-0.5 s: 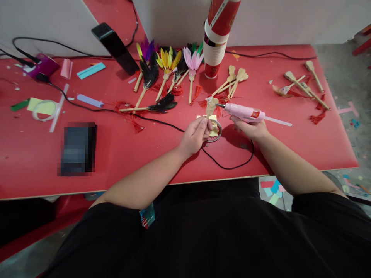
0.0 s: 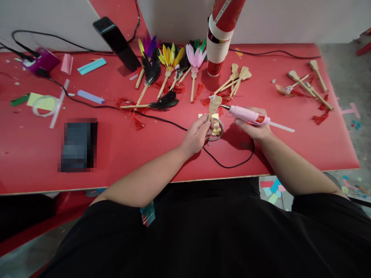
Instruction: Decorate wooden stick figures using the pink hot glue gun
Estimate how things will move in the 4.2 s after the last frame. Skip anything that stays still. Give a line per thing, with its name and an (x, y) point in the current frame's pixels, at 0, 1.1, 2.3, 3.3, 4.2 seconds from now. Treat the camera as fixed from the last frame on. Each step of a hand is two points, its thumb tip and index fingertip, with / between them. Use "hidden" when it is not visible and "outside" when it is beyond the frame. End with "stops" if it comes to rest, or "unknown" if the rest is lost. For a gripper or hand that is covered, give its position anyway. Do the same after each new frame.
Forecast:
pink hot glue gun: (248, 116) (237, 120) (239, 122) (239, 122) (242, 123)
right hand: (233, 122)/(237, 123) (223, 122)/(234, 126) (229, 120)/(230, 122) stops

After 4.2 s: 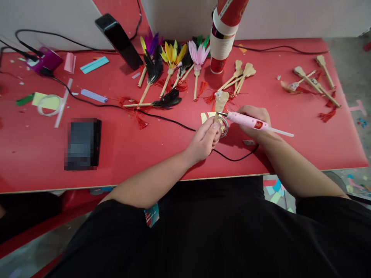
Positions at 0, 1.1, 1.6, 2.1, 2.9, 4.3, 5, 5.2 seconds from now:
left hand: (223, 120)/(217, 132) (217, 112)/(216, 125) (217, 112)/(218, 127) (218, 114)/(215, 128) (217, 114)/(215, 128) (222, 116)/(215, 130) stops

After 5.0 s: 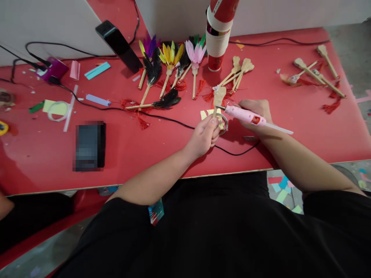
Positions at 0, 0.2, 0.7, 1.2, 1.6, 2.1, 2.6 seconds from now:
right hand: (231, 108)/(247, 116) (231, 107)/(248, 116) (231, 108)/(248, 117) (233, 116)/(231, 115) (233, 118)/(233, 118) (231, 115)/(232, 117) (230, 115)/(233, 118)

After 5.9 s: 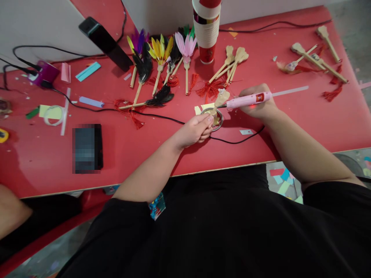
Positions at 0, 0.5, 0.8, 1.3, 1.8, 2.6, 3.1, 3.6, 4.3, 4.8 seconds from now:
pink hot glue gun: (248, 100) (245, 101) (243, 101) (235, 108) (234, 110) (243, 105) (242, 105) (243, 104) stops
wooden stick with paddle head and red tassel: (216, 107) (212, 101) (212, 100) (206, 100) stops
left hand: (217, 115)/(209, 126) (214, 108)/(209, 122) (213, 107)/(210, 121) (210, 107)/(209, 122) (210, 106)/(208, 122) (209, 105)/(207, 120) (210, 105)/(208, 121) (211, 106)/(208, 122) stops

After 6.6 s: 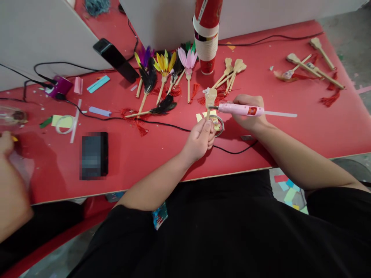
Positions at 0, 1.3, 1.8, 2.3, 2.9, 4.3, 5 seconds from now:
pink hot glue gun: (241, 110) (245, 110) (247, 108) (246, 108) (247, 109) (261, 90) (255, 90)
wooden stick with paddle head and red tassel: (209, 109) (209, 108) (212, 109) (212, 110) (214, 112) (218, 114) (221, 114)
left hand: (214, 117)/(210, 131) (212, 116)/(210, 131) (215, 117)/(211, 132) (217, 120)/(212, 133) (218, 121)/(212, 134) (221, 122)/(222, 120) (222, 123)/(223, 124)
right hand: (225, 106)/(235, 113) (227, 112)/(236, 114) (228, 109)/(237, 112) (228, 105)/(239, 111) (227, 103)/(240, 111) (235, 98)/(239, 100) (230, 106)/(238, 98)

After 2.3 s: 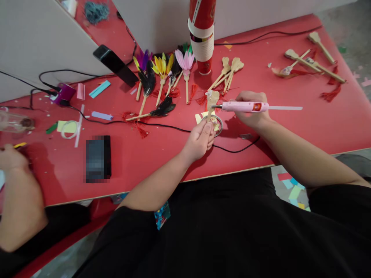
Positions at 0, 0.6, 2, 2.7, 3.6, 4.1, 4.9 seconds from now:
pink hot glue gun: (244, 107) (245, 108) (258, 88) (252, 88) (250, 89) (247, 88) (255, 88)
wooden stick with paddle head and red tassel: (210, 110) (211, 112) (216, 113) (219, 114) (219, 116) (218, 116) (201, 107)
left hand: (215, 119)/(210, 133) (216, 121)/(211, 134) (219, 122)/(220, 119) (220, 122)/(222, 123) (218, 125)/(222, 125) (215, 125)/(220, 122) (207, 113)/(211, 119)
right hand: (226, 104)/(237, 110) (225, 103)/(239, 110) (232, 97)/(236, 99) (228, 105)/(236, 97) (226, 106)/(235, 95) (227, 107)/(233, 100) (229, 109)/(238, 100)

